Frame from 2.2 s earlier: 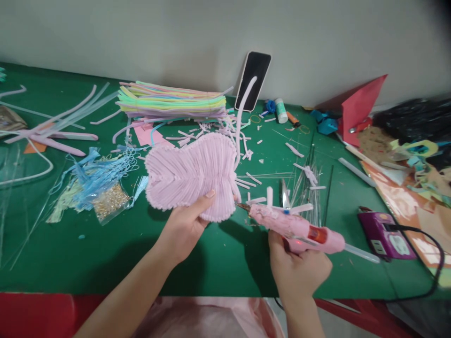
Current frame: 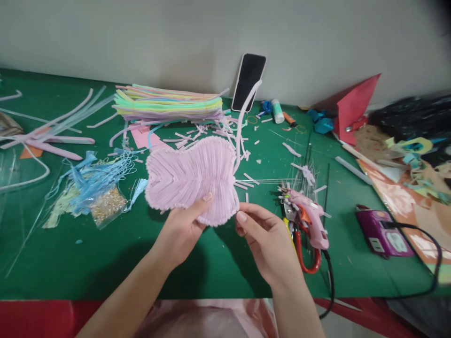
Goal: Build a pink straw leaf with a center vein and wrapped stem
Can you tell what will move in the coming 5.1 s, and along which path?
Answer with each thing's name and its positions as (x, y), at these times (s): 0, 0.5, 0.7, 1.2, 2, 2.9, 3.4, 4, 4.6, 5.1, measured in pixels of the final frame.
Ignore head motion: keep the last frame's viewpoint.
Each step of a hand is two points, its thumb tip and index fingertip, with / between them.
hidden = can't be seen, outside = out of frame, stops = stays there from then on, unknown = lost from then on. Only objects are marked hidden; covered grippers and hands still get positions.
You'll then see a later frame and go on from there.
left hand: (224, 198)/(223, 195) (220, 195)/(221, 178) (220, 195)/(221, 180) (220, 198)/(217, 201) (223, 199)/(217, 178) (216, 197)/(209, 172) (219, 200)/(216, 178) (218, 197)/(213, 182) (220, 197)/(216, 192) (219, 199)/(222, 206)
right hand: (237, 214)/(235, 208) (235, 215)/(232, 210) (234, 216)/(233, 215) (237, 218)/(234, 207) (243, 208)/(240, 217) (264, 203)/(253, 229) (246, 205)/(243, 222) (238, 223)/(233, 219) (234, 219)/(234, 216) (234, 213)/(233, 219)

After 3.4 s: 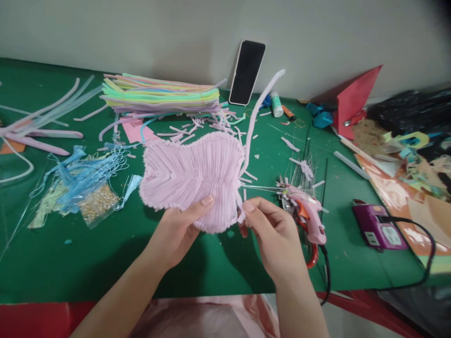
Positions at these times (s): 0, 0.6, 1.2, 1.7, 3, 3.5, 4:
pink pipe-cleaner leaf: (195, 179) (187, 177) (187, 177) (186, 177) (188, 176) stops
left hand: (215, 197)/(212, 173) (214, 193)/(209, 178) (217, 194)/(212, 189) (215, 196)/(218, 203) (220, 202)/(216, 196) (222, 196)/(223, 188) (216, 200)/(218, 181)
right hand: (244, 201)/(241, 219) (235, 221)/(230, 216) (231, 217)/(231, 214) (231, 210)/(230, 216) (239, 206)/(237, 215) (240, 209)/(244, 205) (234, 216)/(237, 213)

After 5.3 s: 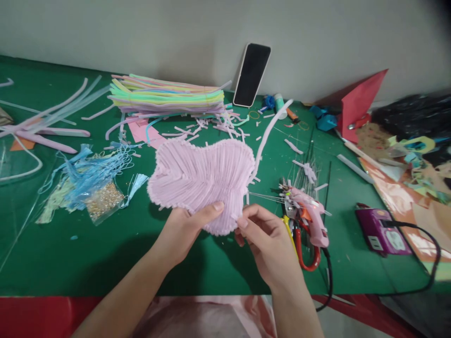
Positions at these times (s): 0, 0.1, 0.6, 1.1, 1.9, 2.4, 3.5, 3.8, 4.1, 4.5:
pink pipe-cleaner leaf: (203, 183) (202, 182) (204, 181) (202, 179) (203, 175) (198, 176) (205, 178) (203, 178) (221, 227) (218, 234)
left hand: (227, 200)/(226, 179) (225, 199)/(223, 178) (235, 216)/(233, 206) (235, 213)/(225, 182) (242, 219)/(234, 207) (215, 187)/(213, 170) (222, 199)/(224, 185) (198, 192)/(205, 184) (190, 204)/(208, 203) (221, 216)/(221, 205)
right hand: (235, 217)/(237, 225) (234, 217)/(237, 225) (241, 214)/(239, 222) (239, 225)/(235, 221) (234, 219)/(234, 221) (226, 222)/(225, 221) (221, 227)/(229, 236) (246, 212)/(247, 218) (270, 204)/(266, 209) (249, 213)/(244, 217)

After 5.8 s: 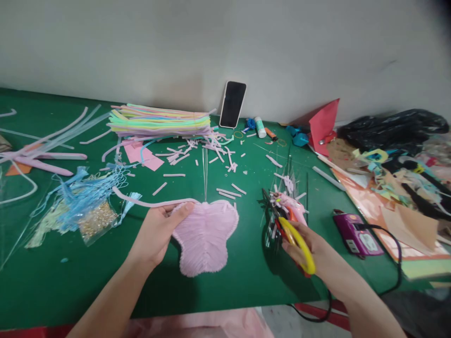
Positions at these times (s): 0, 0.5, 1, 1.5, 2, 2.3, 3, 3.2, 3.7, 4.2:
pink pipe-cleaner leaf: (204, 237) (208, 234) (203, 242) (204, 246) (210, 252) (210, 250) (206, 265) stops
scissors with red and yellow handles: (283, 227) (286, 235) (285, 223) (274, 221) (275, 220) (274, 216) (269, 220) (269, 219) (282, 208) (258, 229)
left hand: (196, 205)/(196, 202) (195, 202)/(201, 204) (194, 215)/(201, 209) (196, 205)/(204, 207) (198, 210)/(204, 206) (197, 210)/(203, 206) (202, 222)/(211, 209) (203, 221)/(212, 211) (200, 220)/(210, 212) (205, 227)/(216, 215)
right hand: (279, 241)/(280, 231) (267, 244)/(272, 228) (285, 229)/(282, 210) (277, 225)/(267, 208) (277, 225)/(267, 208) (276, 221)/(268, 197) (271, 216)/(268, 207) (270, 215)/(268, 205) (271, 215)/(285, 203) (265, 237)/(257, 219)

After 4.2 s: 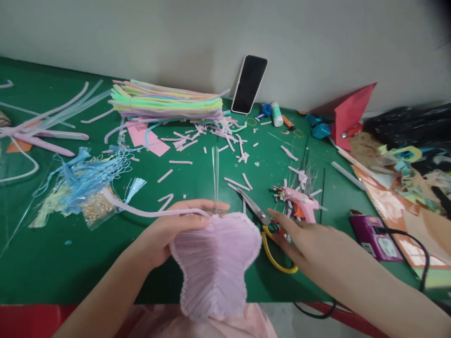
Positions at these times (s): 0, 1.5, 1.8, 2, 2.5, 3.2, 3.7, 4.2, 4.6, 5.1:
pink pipe-cleaner leaf: (215, 263) (215, 257) (216, 262) (216, 261) (215, 258) (214, 258) (220, 249) (217, 235) (218, 189) (212, 193)
left hand: (215, 221)/(226, 208) (227, 231)/(223, 227) (226, 229)/(222, 224) (225, 228)/(221, 223) (223, 230)/(222, 226) (225, 228)/(222, 225) (221, 224)/(221, 210) (213, 208)/(214, 198) (173, 173)/(198, 179) (198, 194)/(192, 177)
right hand: (276, 234)/(268, 214) (237, 231)/(231, 227) (237, 222)/(232, 226) (237, 227)/(235, 225) (238, 224)/(236, 225) (236, 230)/(236, 231) (245, 216)/(244, 220) (248, 208)/(247, 210) (253, 198)/(252, 202) (248, 201)/(246, 211)

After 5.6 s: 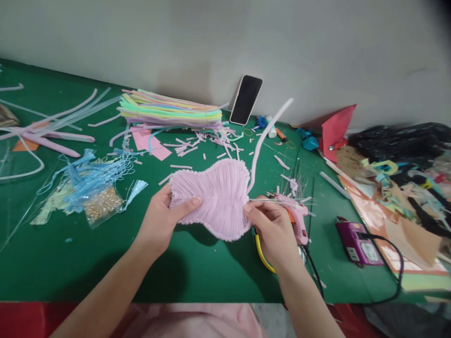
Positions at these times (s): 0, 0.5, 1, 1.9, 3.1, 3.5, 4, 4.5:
pink pipe-cleaner leaf: (214, 199) (210, 198) (210, 197) (210, 200) (219, 185) (231, 179) (202, 197) (195, 186)
left hand: (201, 199)/(196, 183) (200, 199)/(192, 182) (197, 194)/(189, 181) (195, 194)/(189, 176) (180, 178)/(193, 176) (177, 179)/(198, 178) (201, 199)/(202, 183) (194, 192)/(190, 171)
right hand: (243, 206)/(244, 212) (242, 209)/(239, 214) (247, 207)/(238, 212) (247, 227)/(243, 225) (240, 211)/(237, 207) (244, 208)/(244, 206) (240, 214)/(238, 199) (224, 242)/(223, 231)

